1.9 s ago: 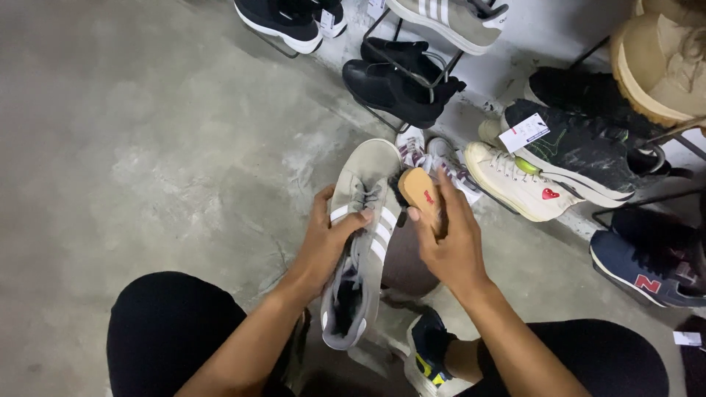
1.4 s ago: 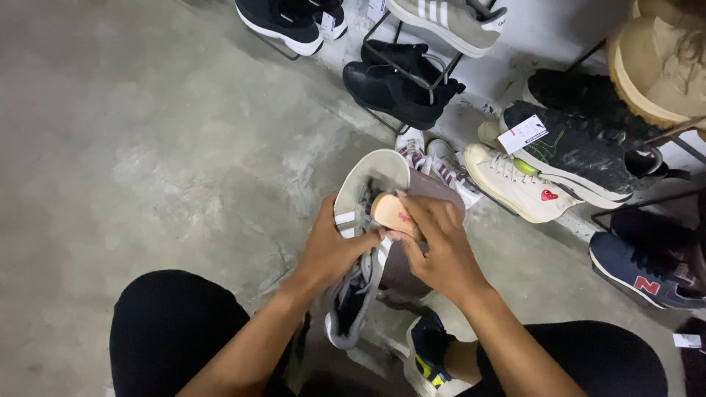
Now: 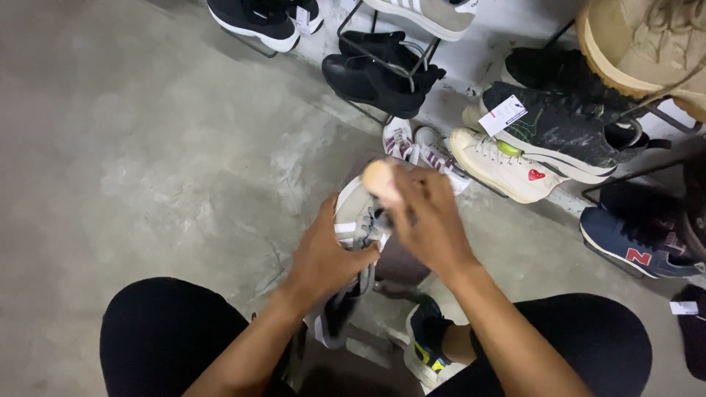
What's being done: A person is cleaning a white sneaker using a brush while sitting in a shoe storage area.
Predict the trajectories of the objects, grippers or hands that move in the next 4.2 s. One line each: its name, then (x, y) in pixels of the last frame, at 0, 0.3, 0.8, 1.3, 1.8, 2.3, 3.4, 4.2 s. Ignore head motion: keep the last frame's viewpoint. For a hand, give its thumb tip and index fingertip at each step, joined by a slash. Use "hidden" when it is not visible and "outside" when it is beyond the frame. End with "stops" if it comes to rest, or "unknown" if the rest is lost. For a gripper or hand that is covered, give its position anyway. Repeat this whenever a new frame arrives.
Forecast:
grey sneaker with white stripes: (353, 248) (355, 249) (347, 241) (351, 235) (341, 230) (340, 228) (359, 224) (344, 220)
wooden shoe brush with black bristles: (386, 187) (404, 180) (383, 193) (406, 180) (380, 212) (387, 207) (387, 216) (374, 221)
left hand: (384, 244)/(343, 192) (381, 241)/(343, 190) (371, 233)/(330, 185) (371, 224)/(333, 183) (360, 211)/(322, 183) (341, 199)/(331, 193) (374, 245)/(347, 194) (345, 195)/(350, 195)
right hand: (388, 205)/(391, 171) (407, 199)/(404, 167) (393, 208)/(390, 175) (404, 199)/(407, 166) (380, 225)/(383, 185) (381, 223)/(393, 187) (378, 234)/(392, 193) (372, 243)/(379, 202)

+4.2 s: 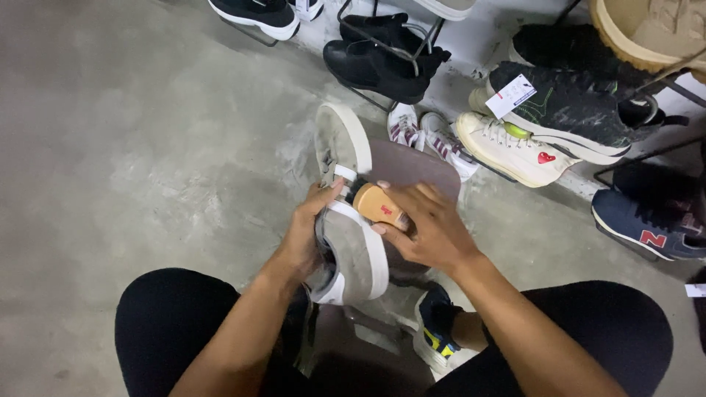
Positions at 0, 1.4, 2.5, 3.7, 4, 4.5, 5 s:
grey sneaker with white stripes: (350, 206) (343, 196) (371, 208) (394, 113) (393, 115) (388, 120) (387, 124)
wooden shoe brush with black bristles: (379, 207) (371, 220) (404, 204) (422, 127) (434, 118) (419, 132) (412, 147)
left hand: (350, 180)/(355, 181) (346, 173)/(325, 168) (369, 198)/(350, 181) (396, 66)/(400, 91) (404, 64)/(386, 96) (398, 71)/(378, 105) (400, 82)/(378, 109)
right hand: (378, 229)/(385, 188) (368, 237)/(370, 196) (394, 222)/(411, 172) (413, 136)/(418, 105) (424, 124)/(433, 95) (410, 142)/(419, 112) (402, 152)/(409, 122)

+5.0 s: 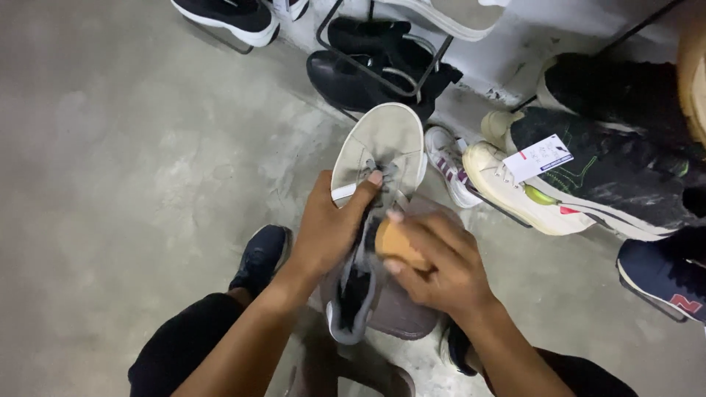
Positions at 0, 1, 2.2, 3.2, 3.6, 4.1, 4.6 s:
wooden shoe brush with black bristles: (402, 246) (413, 229) (402, 245) (419, 215) (416, 217) (421, 213) (423, 209)
left hand: (385, 170)/(360, 184) (383, 173)/(359, 181) (386, 178)/(357, 184) (381, 176)/(354, 177) (379, 171)/(350, 176) (379, 173)/(356, 181) (409, 185)/(332, 157)
right hand: (388, 249)/(398, 211) (403, 235)/(423, 202) (390, 252)/(405, 213) (410, 222)/(424, 191) (408, 228)/(419, 198) (413, 222)/(425, 192) (428, 208)/(429, 180)

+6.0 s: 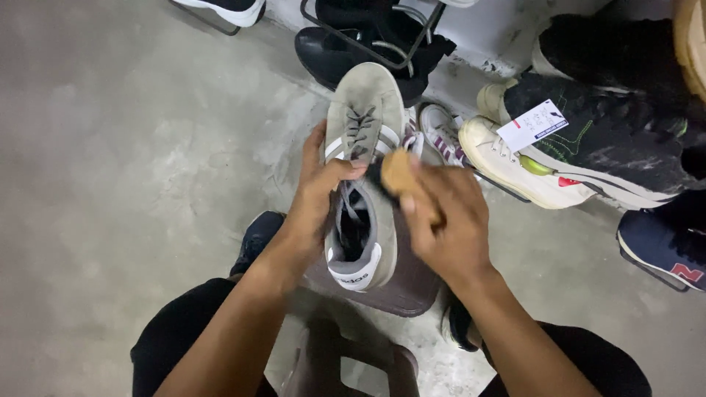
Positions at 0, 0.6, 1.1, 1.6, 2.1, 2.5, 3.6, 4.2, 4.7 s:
grey sneaker with white stripes: (363, 176) (379, 193) (376, 205) (365, 174) (368, 171) (370, 171) (319, 154) (303, 147) (289, 139)
wooden shoe brush with black bristles: (404, 185) (438, 157) (419, 186) (400, 201) (397, 215) (415, 186) (375, 254) (397, 203) (396, 211)
left hand: (363, 163)/(328, 121) (367, 166)/(364, 121) (378, 182)/(373, 182) (360, 183)/(356, 163) (359, 184)/(353, 135) (356, 190)/(355, 165) (332, 164)/(292, 131) (326, 150)/(261, 144) (318, 142)/(239, 144)
right hand: (409, 200)/(416, 163) (435, 174)/(450, 138) (426, 197)/(433, 161) (407, 213)/(413, 173) (409, 232)/(406, 197) (421, 209)/(430, 168) (380, 275)/(386, 230) (392, 212)/(409, 179) (396, 225)/(410, 187)

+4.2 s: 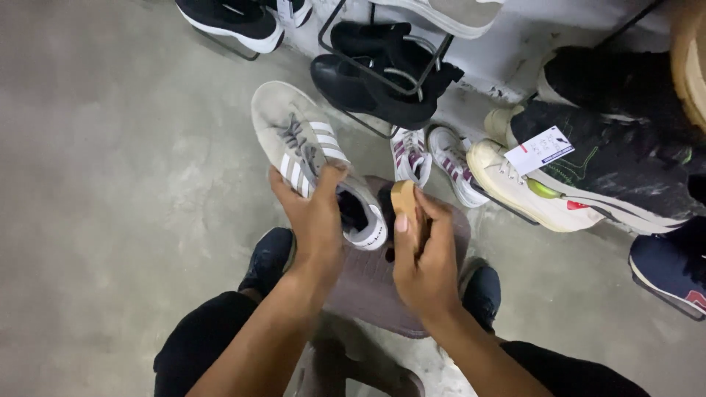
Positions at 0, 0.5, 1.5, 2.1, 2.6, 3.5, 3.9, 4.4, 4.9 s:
grey sneaker with white stripes: (316, 163) (303, 156) (298, 148) (300, 148) (294, 153) (291, 163) (285, 159) (280, 154) (274, 155)
wooden shoe brush with black bristles: (405, 218) (403, 226) (396, 243) (389, 222) (386, 225) (387, 233) (392, 231) (391, 239) (382, 243)
left hand: (338, 167)/(276, 159) (331, 158)/(255, 159) (333, 162)/(251, 146) (337, 170)/(247, 139) (322, 166)/(245, 141) (311, 164)/(263, 157) (308, 162)/(245, 158) (305, 156)/(234, 159) (300, 156)/(233, 152)
right hand: (400, 227)/(416, 195) (403, 239)/(418, 203) (402, 254)/(410, 214) (388, 229)/(394, 202) (384, 235)/(396, 199) (387, 246)/(406, 200) (395, 244)/(411, 194) (396, 251)/(404, 206) (385, 249)/(396, 204)

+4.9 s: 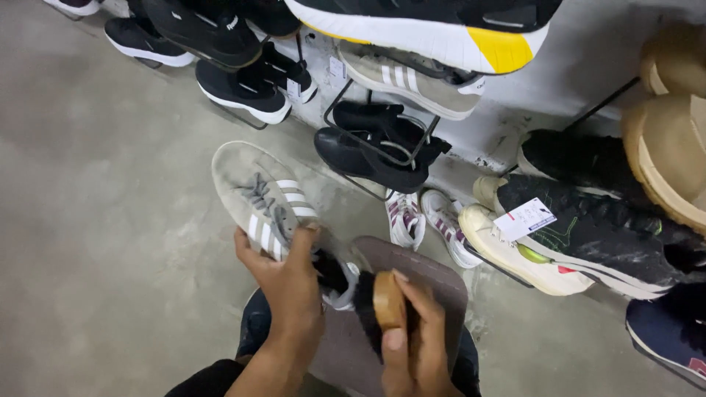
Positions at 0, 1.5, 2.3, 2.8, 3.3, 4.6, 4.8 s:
grey sneaker with white stripes: (282, 223) (285, 217) (303, 230) (314, 231) (319, 234) (337, 247) (344, 247)
wooden shoe brush with black bristles: (384, 310) (382, 290) (397, 287) (385, 276) (375, 295) (386, 296) (389, 297)
left hand: (308, 225)/(243, 218) (315, 223)/(241, 229) (331, 225)/(257, 228) (344, 231)/(271, 222) (334, 230)/(291, 219) (330, 229)/(341, 231) (343, 228)/(339, 218)
right hand: (387, 317)/(396, 270) (378, 306)/(390, 263) (384, 309)/(401, 266) (399, 285)/(389, 251) (389, 306)/(385, 267) (400, 298)/(390, 276) (411, 301)/(393, 287)

